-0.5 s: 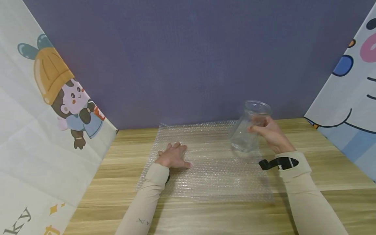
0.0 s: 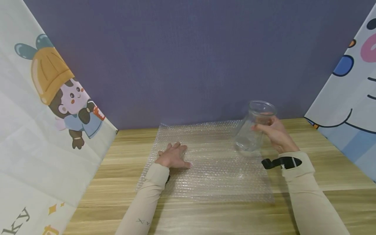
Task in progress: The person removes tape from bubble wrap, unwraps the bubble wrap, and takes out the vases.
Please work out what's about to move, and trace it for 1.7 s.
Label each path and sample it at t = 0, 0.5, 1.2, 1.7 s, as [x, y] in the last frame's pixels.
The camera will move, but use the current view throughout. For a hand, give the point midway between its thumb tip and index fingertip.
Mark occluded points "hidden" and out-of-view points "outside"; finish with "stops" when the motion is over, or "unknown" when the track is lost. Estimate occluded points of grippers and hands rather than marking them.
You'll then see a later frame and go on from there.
clear glass vase: [254, 128] [260, 127] [268, 126] [274, 127]
right hand: [258, 121] [263, 119] [273, 117] [280, 119]

